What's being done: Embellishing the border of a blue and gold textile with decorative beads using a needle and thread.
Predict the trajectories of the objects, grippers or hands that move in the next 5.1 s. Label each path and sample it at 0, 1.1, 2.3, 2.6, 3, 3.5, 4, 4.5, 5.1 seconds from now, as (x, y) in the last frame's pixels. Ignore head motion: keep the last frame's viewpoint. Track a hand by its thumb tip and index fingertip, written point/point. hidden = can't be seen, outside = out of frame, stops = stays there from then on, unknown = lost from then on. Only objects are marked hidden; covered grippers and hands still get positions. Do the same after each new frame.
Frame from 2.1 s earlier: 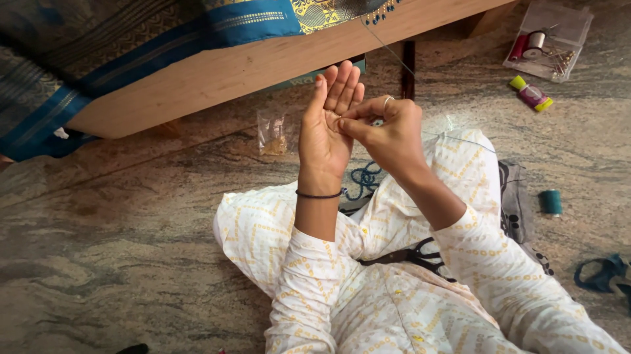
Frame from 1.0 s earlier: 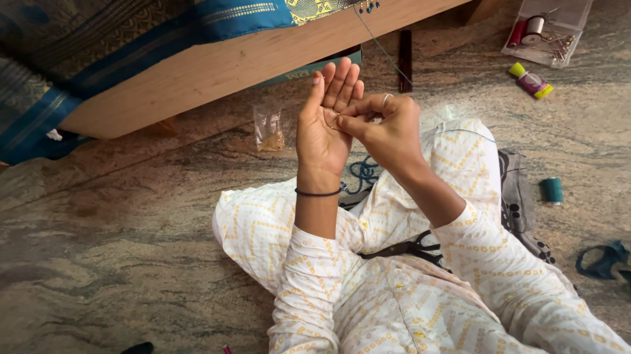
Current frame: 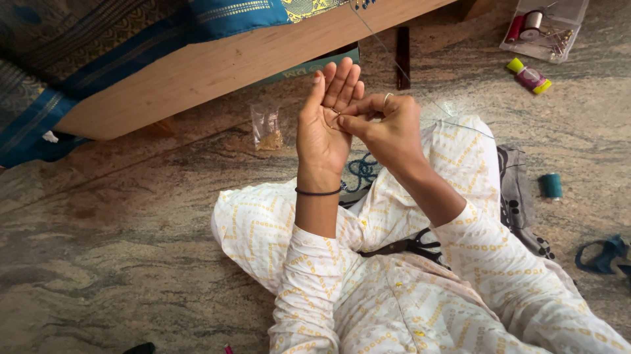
sewing needle with blue thread: (335, 116) (336, 131) (338, 131) (346, 109) (344, 94) (343, 95) (344, 98) (391, 84) (437, 104)
tiny gold beads: (330, 119) (330, 129) (334, 129) (347, 110) (346, 96) (346, 97) (347, 100) (392, 86) (438, 106)
left hand: (314, 77)/(331, 67) (307, 79)/(324, 68) (317, 83)/(333, 74) (318, 88)/(334, 76) (325, 90)/(343, 81) (327, 91)/(344, 82) (330, 94)/(346, 86) (336, 118)/(339, 117) (345, 126)/(345, 125)
right hand: (343, 118)/(347, 113) (346, 138)/(349, 133) (346, 137)/(347, 133) (354, 115)/(353, 111) (352, 104)/(354, 99) (352, 102)/(355, 100) (352, 105)/(356, 101) (396, 93)/(398, 93) (444, 111)/(447, 108)

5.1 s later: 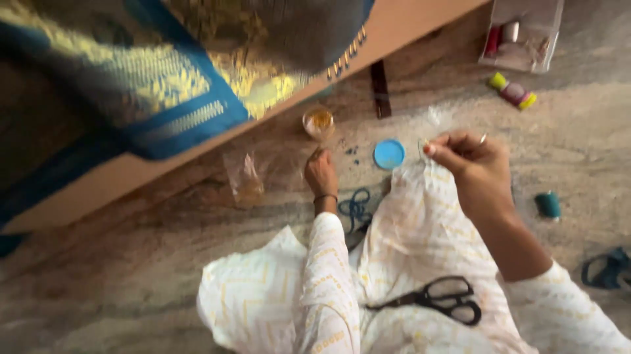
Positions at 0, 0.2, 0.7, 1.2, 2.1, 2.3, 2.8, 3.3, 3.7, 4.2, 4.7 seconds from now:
sewing needle with blue thread: (424, 144) (425, 144) (409, 144) (384, 151) (348, 167) (346, 166) (345, 167) (323, 166) (321, 164) (331, 162) (380, 131)
small dark blue bead: hidden hidden hidden hidden (342, 160) (340, 160) (343, 163) (328, 170) (326, 167) (329, 164) hidden
tiny gold beads: (425, 146) (427, 146) (411, 146) (386, 153) (352, 169) (350, 169) (347, 169) (332, 173) (330, 170) hidden hidden
left hand: (328, 154)/(328, 153) (328, 157)/(330, 156) (327, 171)/(330, 169) (331, 156)/(330, 153) (329, 159)/(330, 149) (327, 160)/(328, 152) (310, 158)/(322, 149) (305, 158)/(324, 146) (300, 159)/(323, 149) (321, 163)/(333, 152) (341, 165)/(339, 152)
right hand: (432, 150)/(435, 146) (432, 153)/(434, 150) (416, 152)/(418, 149) (391, 161)/(393, 156) (359, 176)/(362, 172) (357, 176)/(361, 172) (352, 172)/(360, 166) (331, 177)/(349, 160) (328, 174)/(347, 161) (338, 167)/(346, 151) (398, 129)/(396, 129)

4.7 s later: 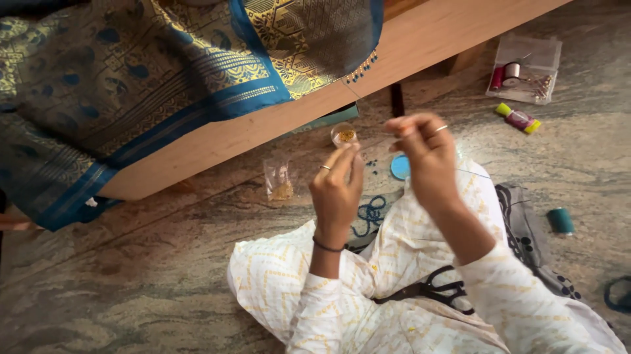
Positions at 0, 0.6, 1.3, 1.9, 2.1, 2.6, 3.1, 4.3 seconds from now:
sewing needle with blue thread: (390, 128) (393, 170) (396, 207) (400, 238) (396, 246) (421, 180) (374, 124) (360, 116)
left hand: (358, 155)/(356, 145) (320, 134)/(319, 127) (339, 122)/(344, 106) (350, 125)/(348, 117) (352, 116)/(355, 114) (351, 113)/(352, 117) (348, 118)/(348, 114) (354, 123)/(356, 110)
right hand: (405, 126)/(404, 126) (583, 161)/(606, 159) (401, 216)/(397, 215) (417, 260)/(420, 263) (407, 265)/(407, 266) (429, 186)/(424, 178) (387, 128)/(384, 121) (366, 126)/(364, 125)

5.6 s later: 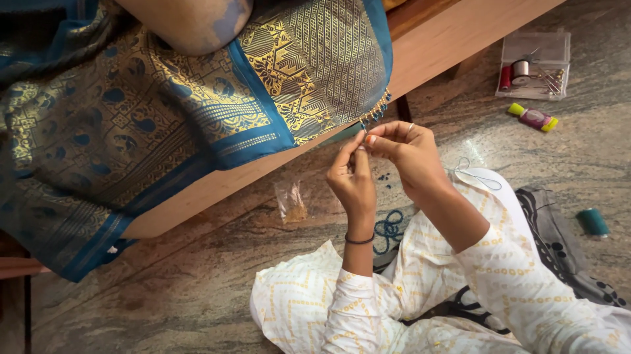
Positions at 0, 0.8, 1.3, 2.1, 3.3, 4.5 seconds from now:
sewing needle with blue thread: (365, 136) (372, 136) (366, 134) (366, 133) (386, 140) (367, 137)
left hand: (359, 148)/(361, 131) (363, 129)/(367, 123) (352, 128)/(360, 123) (349, 123)/(360, 125) (352, 130)/(350, 129) (366, 151)/(363, 143)
right hand: (371, 140)/(370, 136) (372, 138)/(395, 130) (373, 139)/(395, 132) (374, 138)/(398, 130) (390, 144)/(388, 143) (377, 140)/(376, 138)

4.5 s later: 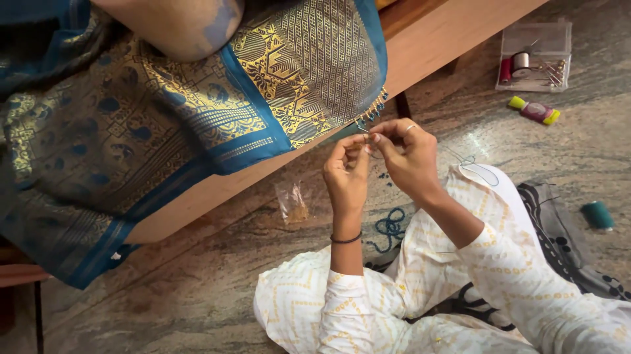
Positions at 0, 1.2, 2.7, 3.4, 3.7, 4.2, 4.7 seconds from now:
left hand: (366, 146)/(363, 138) (368, 147)/(358, 120) (369, 150)/(363, 123) (363, 119)/(365, 114) stops

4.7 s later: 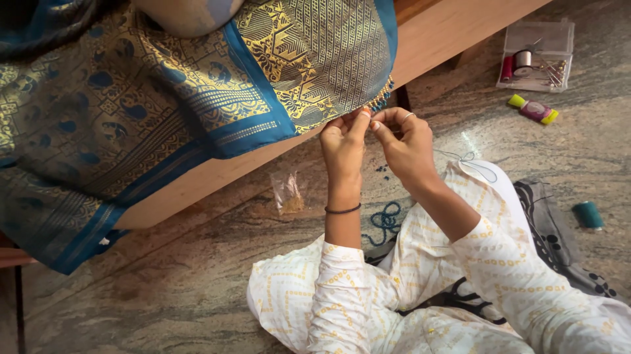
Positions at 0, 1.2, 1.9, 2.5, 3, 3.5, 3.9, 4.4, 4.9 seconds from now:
sewing needle with blue thread: (372, 119) (371, 87) (374, 82) (363, 103) (372, 108) (366, 113) (370, 120) (363, 121) (363, 120)
blue and gold patterned textile: (194, 107) (191, 106) (180, 114) (174, 118) (183, 117) (187, 116) (187, 116) (191, 117) (192, 115)
left hand: (364, 113)/(363, 107) (363, 113)/(359, 106) (366, 108)/(370, 100) (367, 107)/(366, 99) (371, 116)/(376, 107) (362, 126)/(363, 121) (359, 120)/(362, 117) (352, 129)/(354, 125) (357, 122)/(359, 114)
right hand: (373, 122)/(373, 124) (389, 54)/(390, 55) (384, 72)/(387, 69) (366, 97)/(368, 95) (379, 100)/(377, 97) (376, 102)/(374, 102) (376, 122)/(373, 121) (372, 120)/(370, 119) (370, 120)/(367, 120)

